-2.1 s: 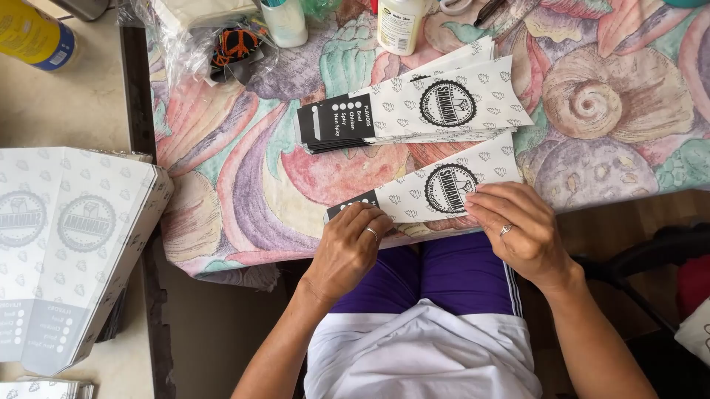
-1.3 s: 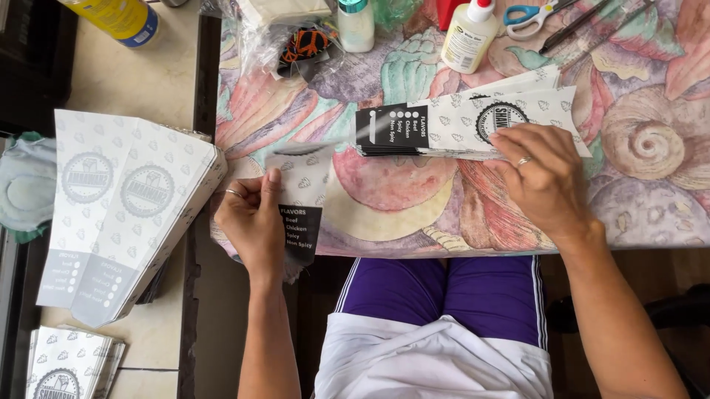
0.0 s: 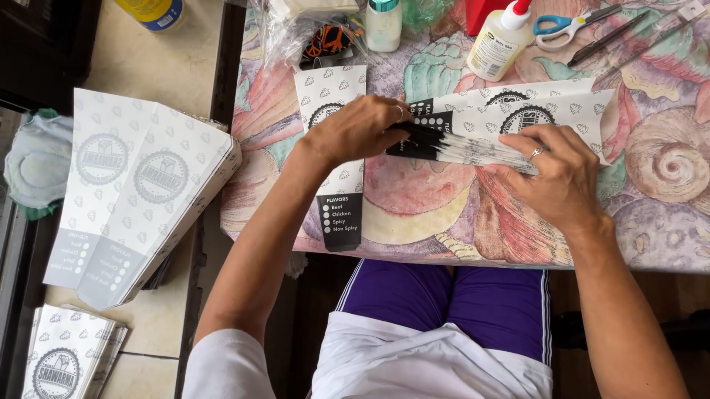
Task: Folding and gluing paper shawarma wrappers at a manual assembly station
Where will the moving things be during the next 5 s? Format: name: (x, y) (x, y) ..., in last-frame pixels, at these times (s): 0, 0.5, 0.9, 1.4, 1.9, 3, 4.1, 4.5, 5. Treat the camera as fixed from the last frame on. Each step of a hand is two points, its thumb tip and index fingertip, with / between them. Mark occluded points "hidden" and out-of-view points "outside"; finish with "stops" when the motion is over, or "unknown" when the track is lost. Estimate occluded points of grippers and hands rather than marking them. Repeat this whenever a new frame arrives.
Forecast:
folded shawarma wrapper: (337, 166) (337, 166) (337, 166) (337, 166) (337, 166) (337, 166) (336, 149) (334, 151) (447, 112)
stack of folded shawarma wrappers: (490, 133) (490, 132) (493, 129) (498, 133) (499, 129) (499, 127) (482, 163) (482, 167) (492, 167)
left hand: (408, 130)/(407, 133) (405, 134)/(408, 124) (426, 149)/(425, 148) (437, 136)/(430, 141) (441, 144)/(446, 107) (443, 161)/(444, 97) (346, 148)/(303, 134) (339, 162)/(307, 160) (420, 155)/(433, 132)
right hand: (489, 168)/(506, 137) (503, 149)/(505, 140) (510, 156)/(508, 153) (523, 148)/(523, 149) (507, 148)/(509, 140) (496, 162)/(512, 135) (485, 187)/(496, 160) (491, 177)/(501, 156) (523, 159)/(520, 147)

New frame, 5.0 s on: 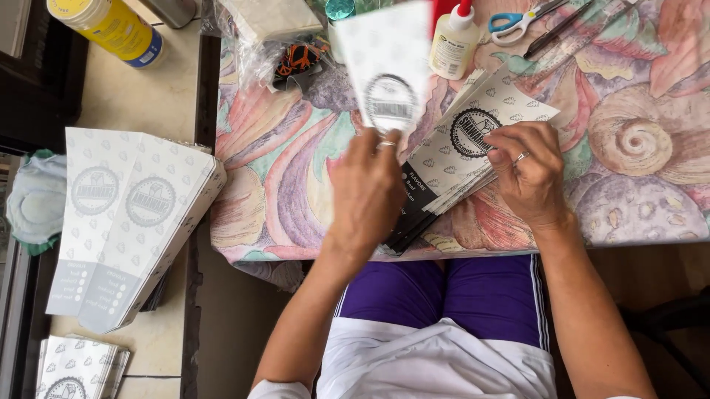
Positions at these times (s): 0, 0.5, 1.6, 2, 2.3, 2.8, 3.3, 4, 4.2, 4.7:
folded shawarma wrapper: (392, 113) (443, 162) (256, 178) (259, 177) (352, 159) (371, 155) (405, 149) (416, 151) stops
stack of folded shawarma wrappers: (457, 161) (473, 171) (283, 174) (290, 169) (262, 170) stops
left hand: (388, 157)/(397, 134) (442, 186)/(395, 179) (281, 204)/(265, 197) (299, 208)/(270, 182) (347, 217)/(356, 171) (364, 247)/(367, 242) (407, 246)/(411, 236) (424, 242)/(420, 237) (422, 235)/(418, 235) (414, 238)/(424, 226)
right hand: (487, 151)/(485, 139) (525, 127)/(531, 129) (534, 130)/(532, 125) (530, 130)/(528, 128) (527, 135)/(523, 132) (418, 240)/(417, 247) (413, 241)/(411, 235) (431, 235)/(435, 235) (433, 233)/(437, 234) (460, 215)/(450, 211)

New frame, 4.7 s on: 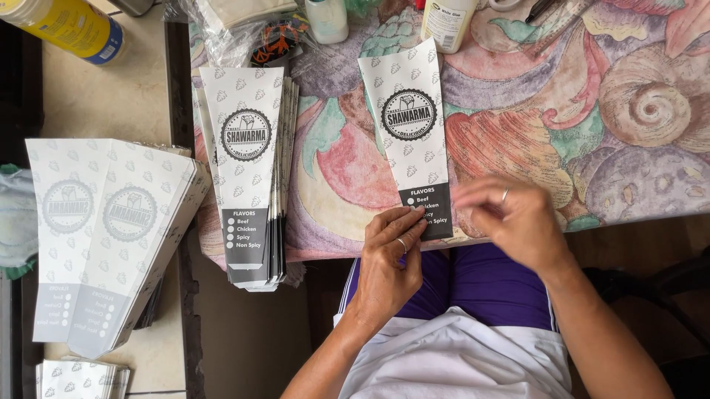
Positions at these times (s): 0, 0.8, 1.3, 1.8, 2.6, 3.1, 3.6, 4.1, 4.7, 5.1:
folded shawarma wrapper: (414, 142) (442, 138) (556, 125) (570, 118) (570, 118) (574, 108) (580, 108) (586, 107) (610, 101) (611, 102)
white glue bottle with red tip: (448, 21) (549, 4) outside outside stops
black pen: (539, 9) (539, 9) (539, 9) outside outside outside stops
left hand: (419, 236)/(429, 223) (451, 229)/(454, 203) (569, 219)/(573, 192) outside outside (589, 199)/(577, 166) (602, 198)/(601, 167) (597, 206)/(605, 166) (607, 207)/(620, 164) (336, 156)/(314, 122)
right hand: (467, 209)/(456, 206) (528, 8)/outside outside outside (624, 153)/(648, 128) (604, 182)/(599, 161) (610, 198)/(619, 160) (615, 195)/(624, 165) (639, 189)/(646, 158) (637, 187)/(636, 168)

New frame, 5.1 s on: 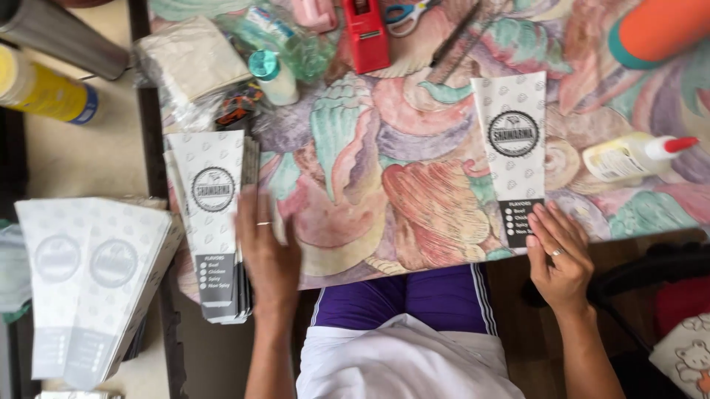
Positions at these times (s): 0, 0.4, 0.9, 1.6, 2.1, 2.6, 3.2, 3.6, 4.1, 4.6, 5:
folded shawarma wrapper: (515, 160) (518, 157) (518, 157) (518, 157) (518, 157) (518, 157) (518, 157) (518, 157) (525, 158) (534, 157) (537, 159)
stack of folded shawarma wrappers: (216, 222) (231, 222) stops
folded shawarma wrapper: (214, 217) (263, 208) (381, 188) (430, 181) (435, 171) (425, 178) (426, 176) (426, 176) (432, 173) (477, 165) (479, 166)
folded shawarma wrapper: hidden hidden hidden (378, 207) (358, 188) stops
left hand: (288, 214)/(265, 191) (263, 269)/(251, 219) (401, 228)/(378, 196) (369, 238)/(361, 207) (430, 269)/(430, 250) (432, 267)/(436, 259) (435, 258)/(435, 256) (429, 259)/(436, 252) (433, 255)/(449, 239) (489, 244)/(506, 224) (495, 244)/(511, 224)
right hand: (532, 232)/(530, 218) (530, 228)/(528, 216) (426, 244)/(422, 226) (438, 242)/(431, 223) (432, 266)/(432, 253) (442, 262)/(442, 255) (443, 255)/(445, 255) (443, 256)/(444, 250) (521, 238)/(518, 228) (535, 240)/(535, 226) (540, 241)/(539, 229)

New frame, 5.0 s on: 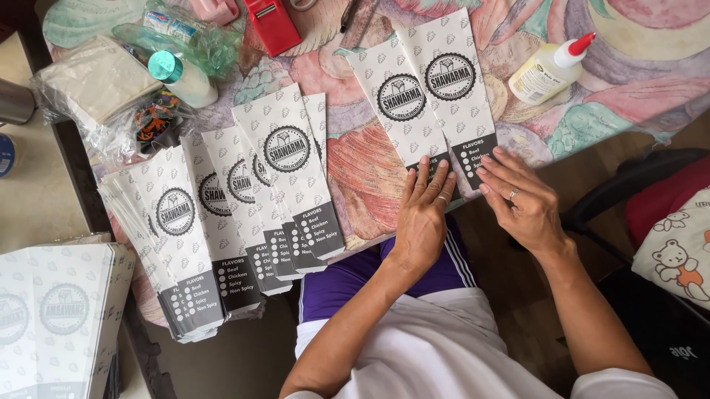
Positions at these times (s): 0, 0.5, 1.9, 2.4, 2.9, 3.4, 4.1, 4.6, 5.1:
folded shawarma wrapper: (296, 174) (296, 174) (339, 156) (339, 156) (345, 155) (365, 141) stops
folded shawarma wrapper: hidden hidden (300, 183) (300, 183) (300, 183) (300, 183) (300, 183) (324, 171) (320, 167)
folded shawarma wrapper: hidden hidden hidden hidden hidden hidden hidden (282, 188) (265, 184)
left hand: (445, 197)/(454, 174) (371, 221)/(381, 192) (374, 240)/(372, 233) (369, 232)/(369, 231) (360, 239)/(373, 219) (379, 226)/(392, 206) (375, 227)/(378, 207) (362, 224)/(336, 199) (305, 220)/(284, 191)
right hand: (481, 183)/(476, 170) (482, 189)/(481, 178) (378, 234)/(374, 232) (374, 226)/(373, 223) (398, 216)/(386, 213) (430, 201)/(428, 182) (428, 204)/(429, 182) (359, 232)/(341, 213) (349, 256)/(336, 225)

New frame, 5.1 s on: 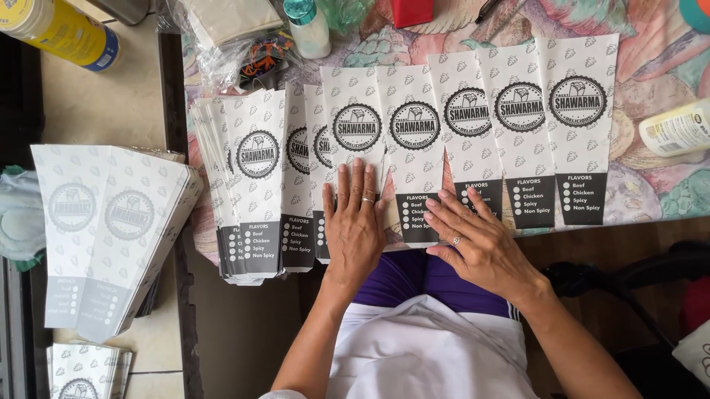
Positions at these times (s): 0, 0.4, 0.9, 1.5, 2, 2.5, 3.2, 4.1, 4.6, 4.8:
folded shawarma wrapper: (356, 154) (344, 158) (344, 158) (344, 158) (344, 158) (344, 158) (342, 159) (344, 158) (330, 155) (339, 154)
left hand: (384, 201)/(371, 166) (431, 249)/(431, 242) (432, 239)/(432, 235) (420, 230)/(429, 226) (418, 236)/(435, 215) (422, 238)/(441, 216) (365, 204)/(303, 183) (343, 198)/(325, 193) (321, 188)/(315, 191) (325, 187)/(324, 198)
right hand: (424, 251)/(421, 216) (437, 245)/(438, 232) (440, 236)/(438, 234) (444, 228)/(440, 225) (483, 230)/(479, 212) (484, 231)/(480, 213) (375, 245)/(373, 212) (377, 244)/(373, 213) (360, 248)/(355, 211) (371, 240)/(362, 207)

